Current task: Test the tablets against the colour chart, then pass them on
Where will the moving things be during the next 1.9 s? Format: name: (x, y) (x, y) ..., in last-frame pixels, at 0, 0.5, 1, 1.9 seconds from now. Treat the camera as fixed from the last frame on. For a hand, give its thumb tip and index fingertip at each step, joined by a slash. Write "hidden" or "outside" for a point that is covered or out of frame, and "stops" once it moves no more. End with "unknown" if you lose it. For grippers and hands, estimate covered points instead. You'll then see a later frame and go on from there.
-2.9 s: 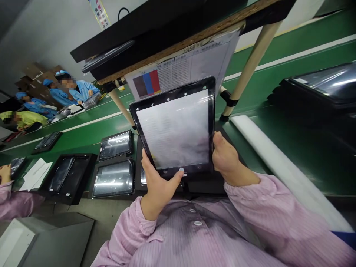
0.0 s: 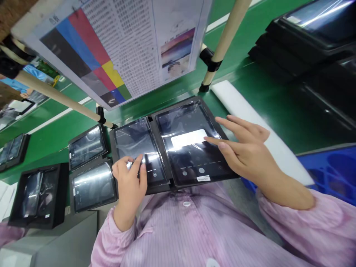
black foam tray holding two tablets: (91, 168) (91, 168) (101, 163) (92, 186)
left hand: (141, 165)/(142, 156) (131, 167)/(127, 153) (69, 212)/(74, 209) (52, 238)/(53, 231)
right hand: (220, 141)/(207, 140) (223, 153)/(208, 137) unknown

